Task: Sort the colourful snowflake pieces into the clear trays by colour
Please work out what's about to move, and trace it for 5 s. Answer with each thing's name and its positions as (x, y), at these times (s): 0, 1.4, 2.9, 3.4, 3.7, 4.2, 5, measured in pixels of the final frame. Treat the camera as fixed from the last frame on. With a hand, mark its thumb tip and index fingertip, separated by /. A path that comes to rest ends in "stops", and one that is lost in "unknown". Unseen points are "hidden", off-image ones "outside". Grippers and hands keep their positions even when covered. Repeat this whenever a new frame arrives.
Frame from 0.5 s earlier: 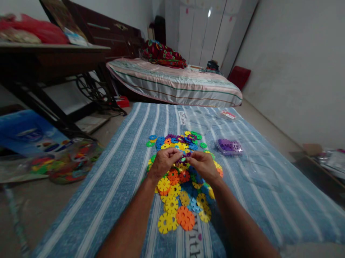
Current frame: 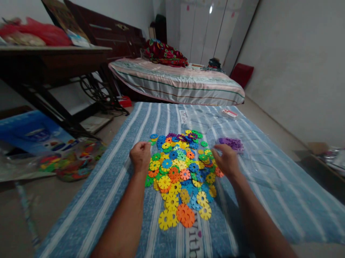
purple snowflake piece: hidden hidden (186, 140) (189, 140) (203, 134) hidden hidden
left hand: (149, 143)/(149, 145) (150, 149)/(152, 152) stops
right hand: (213, 149)/(212, 148) (168, 165)/(169, 157) (175, 172)/(176, 173) (193, 141)/(193, 143) (205, 139)/(205, 141) (192, 145)/(191, 141) (194, 145)/(195, 149)

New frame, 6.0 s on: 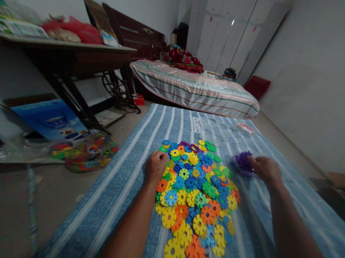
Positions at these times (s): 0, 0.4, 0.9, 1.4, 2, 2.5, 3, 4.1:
purple snowflake piece: (195, 148) (195, 148) (194, 149) (227, 148) hidden hidden hidden hidden
purple snowflake piece: hidden hidden hidden hidden hidden (198, 149) (217, 147) hidden
right hand: (249, 157)/(251, 164) (216, 155)/(216, 155) (192, 152)/(196, 153) (227, 150)/(224, 152) (207, 152)/(202, 151) (201, 150)/(199, 152) (222, 147)/(220, 151) (187, 146)/(187, 147)

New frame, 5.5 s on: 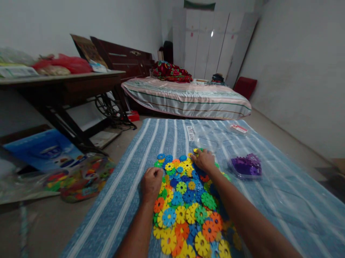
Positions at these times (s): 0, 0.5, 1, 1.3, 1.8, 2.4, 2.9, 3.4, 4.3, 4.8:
clear tray of purple snowflake pieces: (246, 167) (246, 167) (246, 167) (246, 167) (249, 163) (238, 164) (238, 165) (241, 166) (241, 162) (244, 164)
right hand: (191, 155)/(197, 153) (181, 186)/(183, 183) (197, 180)/(202, 179) (184, 195)/(188, 194) (239, 173)/(238, 172) (239, 175)/(233, 176) (239, 175)/(235, 177) (247, 169)/(246, 179) (243, 168)/(243, 171) (244, 169)/(245, 172)

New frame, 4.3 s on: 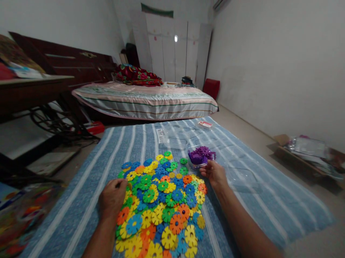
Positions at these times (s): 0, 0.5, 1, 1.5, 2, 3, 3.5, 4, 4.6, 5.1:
empty clear plastic tray: hidden hidden hidden hidden hidden hidden (206, 144) (201, 142) (164, 169) (164, 172)
right hand: (207, 161)/(207, 164) (208, 161)/(209, 164) (201, 163)/(204, 175) (202, 161)/(199, 161) (203, 155)/(205, 160) (192, 159)/(194, 161) (207, 144)/(208, 144) (206, 140)/(206, 141) (166, 181)/(172, 182) (207, 169)/(203, 170)

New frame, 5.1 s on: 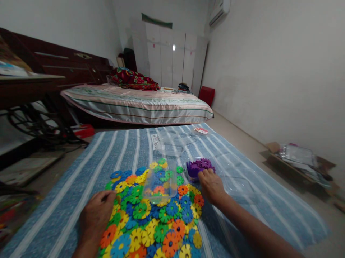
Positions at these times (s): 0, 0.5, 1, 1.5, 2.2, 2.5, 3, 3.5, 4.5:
clear tray of purple snowflake pieces: (200, 168) (199, 153) (206, 143) (206, 144) stops
right hand: (204, 179)/(200, 180) (204, 162)/(201, 164) (210, 146)/(208, 148) (208, 149)/(208, 148) (203, 143)/(205, 142) (205, 142)/(207, 141) (209, 138)/(209, 138) (206, 142)/(208, 142) (210, 137)/(211, 138)

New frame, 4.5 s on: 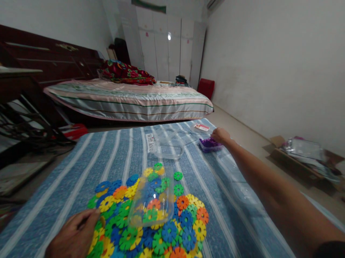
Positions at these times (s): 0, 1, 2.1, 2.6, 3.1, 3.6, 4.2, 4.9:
empty clear plastic tray: (153, 197) (153, 197) (159, 194) (195, 157) (195, 158) (197, 160) stops
right hand: (213, 136)/(213, 136) (178, 233)/(183, 230) (174, 206)/(172, 209) (199, 172)/(196, 172) (199, 172)/(196, 171) (206, 177)/(204, 175) (202, 210)/(202, 212) (247, 201)/(243, 203)

